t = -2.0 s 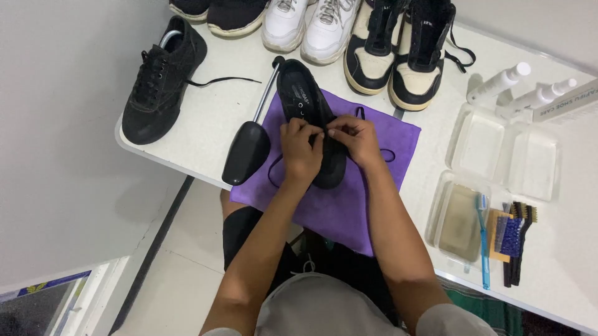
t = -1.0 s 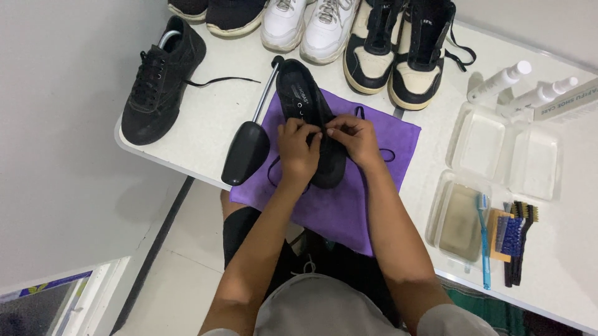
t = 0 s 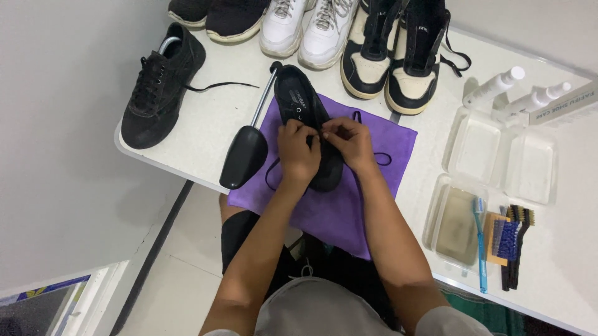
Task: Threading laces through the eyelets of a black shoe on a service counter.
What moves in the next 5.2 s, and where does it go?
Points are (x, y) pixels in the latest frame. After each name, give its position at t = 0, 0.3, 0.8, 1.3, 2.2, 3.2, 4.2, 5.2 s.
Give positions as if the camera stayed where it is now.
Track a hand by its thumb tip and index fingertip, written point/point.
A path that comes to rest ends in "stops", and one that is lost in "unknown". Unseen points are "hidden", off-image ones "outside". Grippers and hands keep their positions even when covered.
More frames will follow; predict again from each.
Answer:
black shoelace: (321, 135) (322, 133) (323, 134) (325, 135) (326, 133) (331, 133) (337, 129) (338, 128)
left hand: (313, 134)/(315, 136) (315, 134)/(316, 137) (314, 132)/(315, 134) (316, 132)/(316, 133) (310, 132)/(317, 139) (281, 132)/(289, 142) (254, 138)/(262, 153) (282, 138)/(284, 146)
right hand: (322, 133)/(321, 126) (323, 135)/(323, 119) (328, 130)/(326, 123) (330, 132)/(327, 127) (332, 124)/(328, 123) (348, 111)/(347, 116) (396, 102)/(396, 108) (380, 110)/(376, 118)

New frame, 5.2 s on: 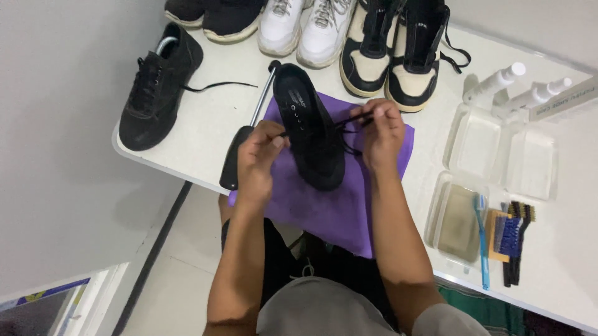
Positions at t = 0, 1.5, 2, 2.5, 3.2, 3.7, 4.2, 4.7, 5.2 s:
black shoelace: (338, 127) (333, 129) (335, 123) (333, 126) (344, 118) (347, 110) (352, 110) (330, 120) (330, 114)
left hand: (282, 138)/(284, 145) (292, 135)/(299, 142) (294, 135)/(303, 141) (294, 131)/(305, 138) (306, 128)/(311, 127) (308, 139)/(314, 139) (318, 145)/(312, 124) (317, 148)/(311, 129) (318, 148)/(304, 130)
right hand: (380, 107)/(377, 116) (343, 113)/(341, 119) (354, 108)/(354, 108) (327, 127)/(341, 110) (357, 107)/(367, 101) (394, 46)/(408, 47) (447, 22)/(444, 36) (323, 118)/(325, 116) (325, 117)/(327, 127)

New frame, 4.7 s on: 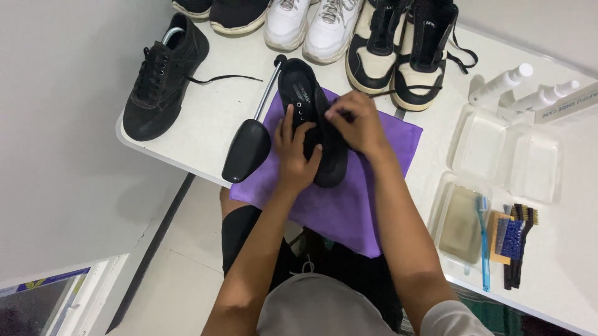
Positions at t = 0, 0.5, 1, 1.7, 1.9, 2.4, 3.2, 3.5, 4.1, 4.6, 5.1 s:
black shoelace: (334, 116) (334, 110) (334, 110) (334, 125) (332, 126) (339, 114) (358, 107) (367, 102) (343, 113) (356, 63) (294, 72)
left hand: (320, 144)/(315, 125) (321, 144)/(308, 125) (323, 145)/(317, 124) (320, 148)/(311, 134) (321, 146)/(312, 132) (321, 145)/(312, 131) (321, 144)/(313, 131) (322, 145)/(314, 132) (338, 131)/(345, 121) (344, 124)/(330, 86) (252, 90)/(247, 77)
right hand: (327, 114)/(329, 111) (329, 113)/(330, 123) (331, 111)/(332, 123) (326, 129)/(334, 130) (325, 129)/(332, 128) (337, 116)/(342, 116) (423, 64)/(432, 70) (470, 33)/(480, 39) (349, 88)/(362, 100) (329, 78)/(334, 96) (323, 93)/(314, 100)

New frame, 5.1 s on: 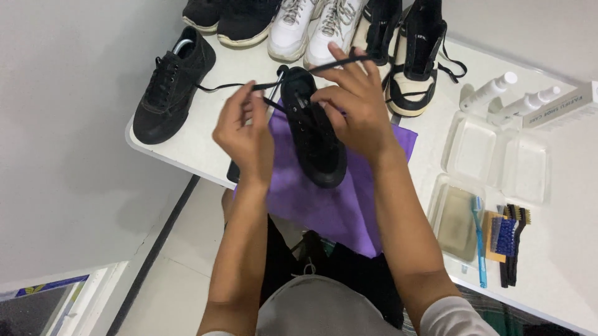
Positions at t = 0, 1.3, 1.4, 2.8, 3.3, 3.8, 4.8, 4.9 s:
black shoelace: (297, 77) (285, 120) (285, 119) (294, 139) (330, 123) (328, 120) (314, 132) (314, 131)
left hand: (258, 93)/(253, 81) (163, 116)/(152, 113) (158, 117)/(148, 115) (259, 120)/(255, 118) (284, 125)/(284, 129) (295, 129)/(291, 128) (311, 142)/(304, 144) (310, 143)/(303, 144)
right hand: (323, 96)/(315, 102) (310, 118)/(311, 125) (311, 118)/(310, 123) (301, 128)/(296, 123) (292, 134)/(289, 139) (299, 135)/(294, 134) (317, 129)/(315, 129) (317, 130)/(314, 131)

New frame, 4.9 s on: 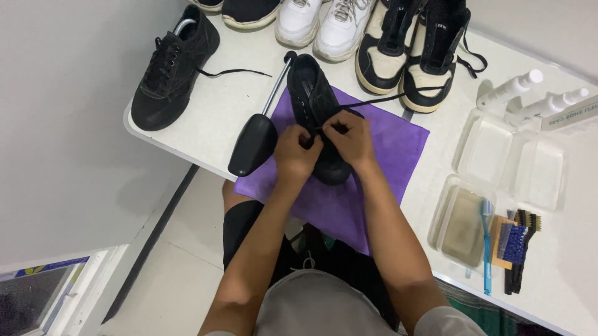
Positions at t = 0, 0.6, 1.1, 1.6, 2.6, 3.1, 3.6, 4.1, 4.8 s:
black shoelace: (322, 125) (335, 113) (335, 115) (354, 121) (347, 115) (328, 121) (350, 116) (342, 118) (342, 117)
left hand: (317, 137)/(310, 138) (306, 125)/(306, 140) (305, 124)/(309, 137) (301, 123)/(306, 135) (305, 120)/(307, 134) (309, 132)/(317, 119) (301, 129)/(306, 125) (315, 129)/(315, 125) (326, 110)/(324, 112)
right hand: (325, 124)/(322, 125) (326, 127)/(322, 129) (324, 127)/(320, 130) (364, 109)/(362, 109) (346, 108)/(345, 106) (331, 122)/(327, 122) (362, 106)/(357, 104) (338, 124)/(341, 121) (346, 123)/(340, 121)

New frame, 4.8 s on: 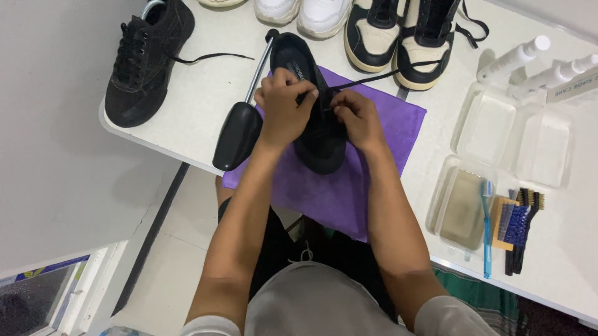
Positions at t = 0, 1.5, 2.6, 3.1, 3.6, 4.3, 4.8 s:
black shoelace: (332, 101) (330, 108) (325, 102) (314, 108) (313, 109) (306, 117) (302, 113)
left hand: (314, 94)/(312, 96) (293, 104)/(295, 104) (293, 102)/(298, 102) (294, 101)/(298, 102) (295, 98)/(299, 101) (295, 122)/(294, 117) (270, 109)/(273, 109)
right hand: (336, 107)/(330, 105) (324, 119)/(330, 112) (323, 107)/(326, 100) (311, 111)/(312, 105) (313, 111)/(319, 108) (305, 115)/(312, 115) (306, 112)/(308, 110)

